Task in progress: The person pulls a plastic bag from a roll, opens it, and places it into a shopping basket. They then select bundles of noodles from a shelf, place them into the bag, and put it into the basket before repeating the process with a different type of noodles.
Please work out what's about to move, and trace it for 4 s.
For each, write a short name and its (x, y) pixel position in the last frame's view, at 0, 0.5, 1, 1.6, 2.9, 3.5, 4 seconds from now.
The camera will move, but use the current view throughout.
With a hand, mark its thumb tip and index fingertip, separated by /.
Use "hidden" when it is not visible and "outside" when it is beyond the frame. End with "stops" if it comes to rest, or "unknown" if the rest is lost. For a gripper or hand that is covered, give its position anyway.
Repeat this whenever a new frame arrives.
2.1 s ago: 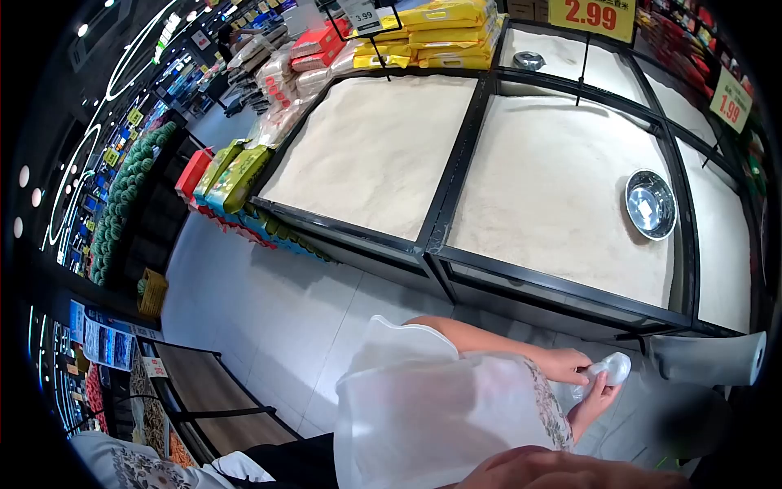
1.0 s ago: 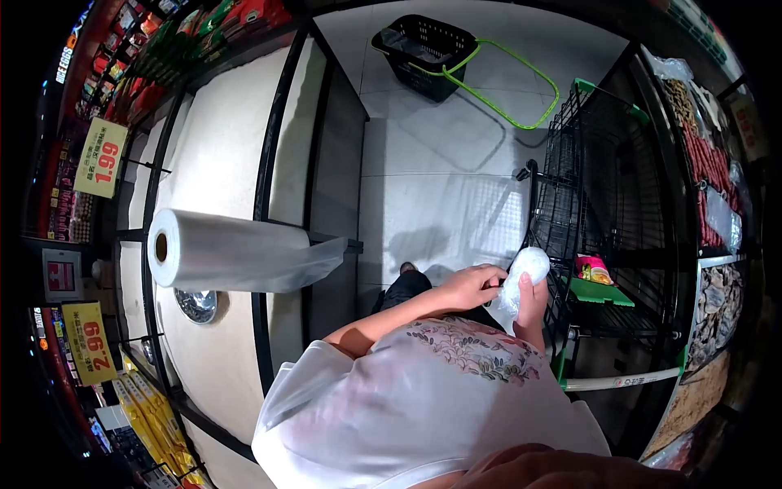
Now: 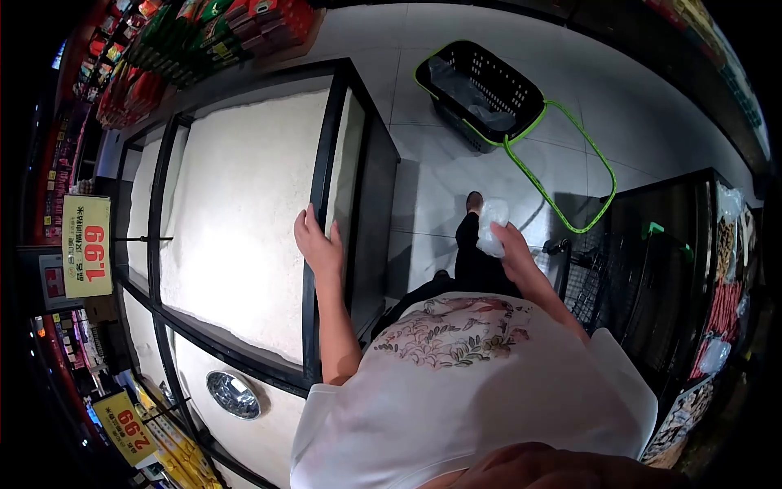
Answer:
balled-up clear plastic bag: (492, 225) (507, 103) hidden hidden hidden hidden hidden
left hand: (334, 222)/(312, 205) (321, 130)/(301, 131) (319, 132)/(303, 133) (320, 130)/(312, 134) (316, 129)/(321, 137) (334, 143)/(339, 152) (330, 140)/(336, 147)
right hand: (497, 222)/(488, 220) (507, 100)/(503, 106) (486, 104)/(487, 110) (433, 142)/(434, 141) (435, 48)/(440, 50) (364, 45)/(367, 45) (311, 45)/(314, 46)

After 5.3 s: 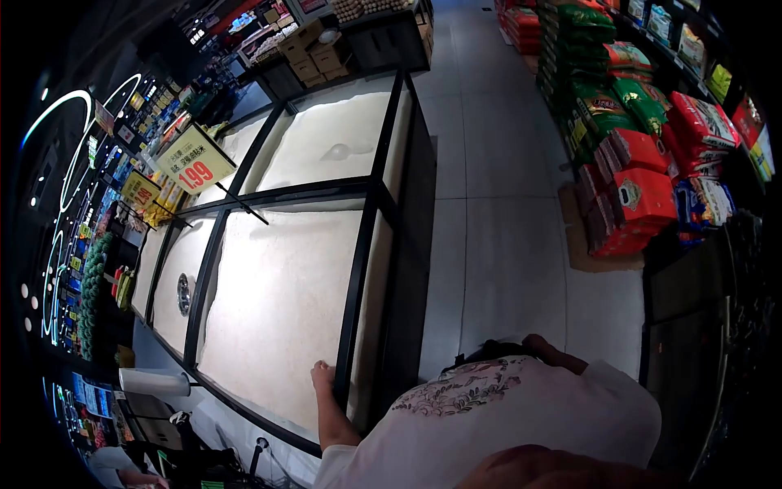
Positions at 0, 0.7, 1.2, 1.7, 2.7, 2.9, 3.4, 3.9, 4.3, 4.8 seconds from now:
left hand: (331, 367)/(324, 365) (345, 367)/(341, 368) (344, 366)/(339, 366) (345, 367)/(341, 367) (344, 368)/(340, 368) (344, 368)/(341, 368) (345, 367)/(339, 366) (343, 371)/(339, 371) (324, 368)/(320, 368) (326, 408)/(331, 411)

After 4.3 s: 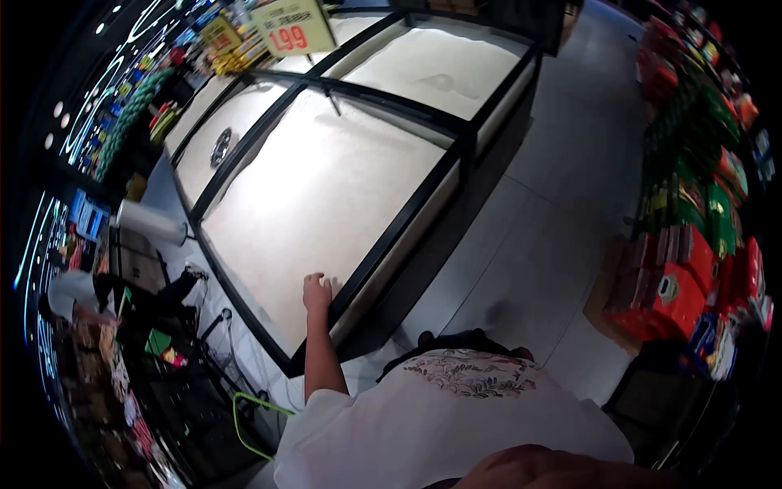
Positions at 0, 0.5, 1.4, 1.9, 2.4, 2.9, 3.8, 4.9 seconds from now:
loose clear plastic bag: hidden hidden (378, 450) (378, 450) (378, 450) (378, 450) outside outside
left hand: (329, 281)/(324, 279) (312, 322)/(315, 327) (383, 448)/(381, 444) (441, 487)/(444, 485) (401, 471)/(393, 474) (400, 453)/(402, 452) outside outside
right hand: (509, 356)/(512, 358) (513, 338)/(519, 341) (445, 382)/(445, 377) (374, 411)/(373, 406) (352, 436)/(354, 433) (363, 428)/(369, 417) outside outside

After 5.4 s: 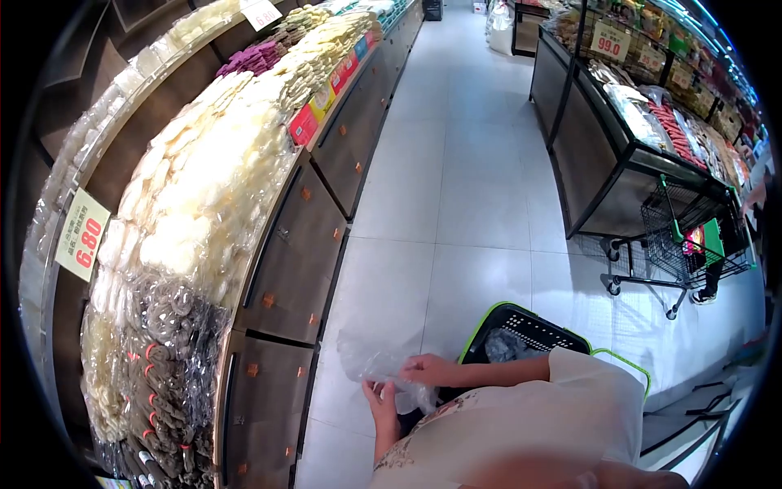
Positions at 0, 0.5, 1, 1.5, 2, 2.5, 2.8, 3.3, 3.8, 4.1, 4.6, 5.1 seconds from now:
loose clear plastic bag: (381, 364) (364, 326) (299, 292) (275, 274) (268, 267) (269, 265) (271, 257) (260, 311) (313, 441) (297, 453) (281, 454) (260, 450)
left hand: (393, 384)/(370, 375) (332, 347)/(331, 343) (261, 295)/(262, 290) (245, 279)/(247, 277) (241, 266)/(241, 266) (249, 311)/(228, 304) (233, 328)/(228, 344) (251, 382)/(257, 378) (316, 488)/(313, 484) (257, 453)/(257, 447) (233, 444)/(226, 447) (244, 483)/(235, 487)
right hand: (404, 376)/(402, 376) (361, 343)/(363, 347) (269, 308)/(269, 304) (265, 270)/(267, 270) (261, 269)/(259, 265) (247, 215)/(243, 220) (250, 210)/(244, 219) (230, 248)/(230, 263) (266, 397)/(263, 406) (275, 438)/(268, 445) (235, 435)/(240, 438) (218, 449)/(225, 447)

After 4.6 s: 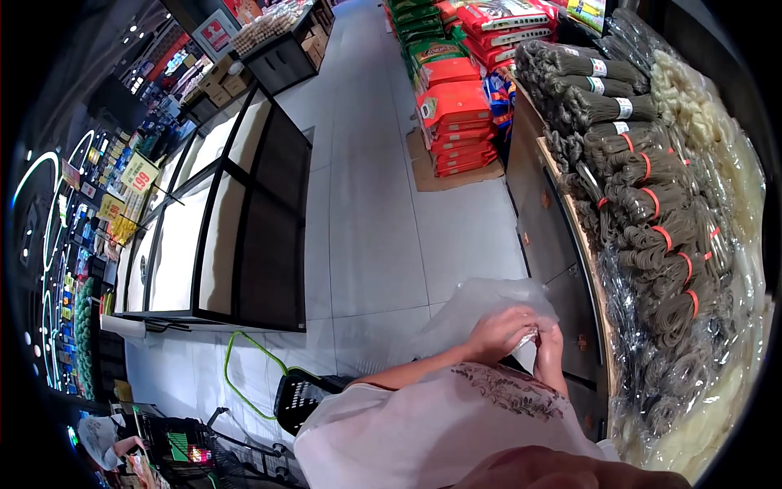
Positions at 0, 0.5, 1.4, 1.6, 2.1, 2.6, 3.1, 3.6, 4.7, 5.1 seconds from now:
loose clear plastic bag: (495, 308) (527, 280) (495, 170) (487, 180) (517, 203) (512, 200) (473, 194) (463, 196) (459, 194) (456, 191)
bundle of brown noodles with a white label: (621, 134) (621, 134) (621, 134) (621, 134) (621, 134) (621, 134) (621, 134) (605, 109) (564, 69) (555, 155)
left hand: (526, 334)/(536, 320) (504, 258)/(510, 239) (493, 159)/(494, 168) (489, 141)/(493, 148) (496, 178)/(497, 178) (489, 178)/(489, 176) (447, 188)/(445, 185) (447, 190)/(445, 190) (439, 184)/(438, 181) (431, 170)/(427, 165)
right hand: (542, 323)/(536, 319) (556, 281)/(550, 289) (488, 199)/(492, 183) (502, 234)/(507, 221) (570, 205)/(577, 193) (630, 138)/(632, 119) (619, 121)/(603, 91) (615, 119)/(602, 96) (563, 68)/(550, 42) (519, 124)/(519, 124)

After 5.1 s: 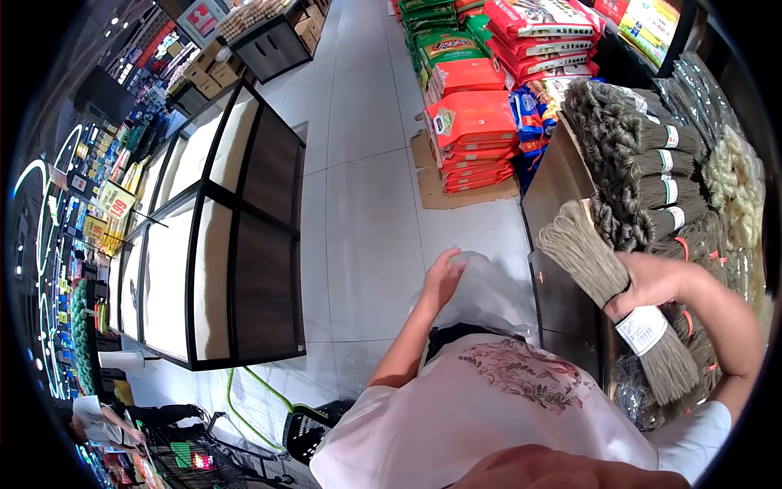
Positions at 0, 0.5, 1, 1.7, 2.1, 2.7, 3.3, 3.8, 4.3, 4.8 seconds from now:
loose clear plastic bag: (491, 293) (497, 272) (542, 278) (594, 273) (605, 279) (600, 260) (555, 268) (549, 284) (538, 293) (559, 309)
bundle of brown noodles with a white label: (623, 306) (581, 347) (578, 358) (571, 310) (593, 297) (576, 281) (535, 285) (524, 298) (516, 318) (539, 318)
left hand: (463, 264)/(457, 251) (495, 220)/(497, 221) (542, 230)/(537, 225) (635, 340)/(641, 334) (581, 304)/(587, 270) (562, 264)/(589, 268) (514, 255)/(535, 260) (514, 255)/(530, 267) (531, 285)/(542, 281) (530, 305)/(542, 305)
right hand: (612, 313)/(603, 280) (574, 338)/(558, 340) (563, 333)/(554, 339) (566, 286)/(560, 295) (593, 266)/(580, 269) (557, 250)/(561, 243) (602, 301)/(610, 280) (599, 272)/(608, 259) (579, 279)/(574, 282) (600, 278)/(595, 281)

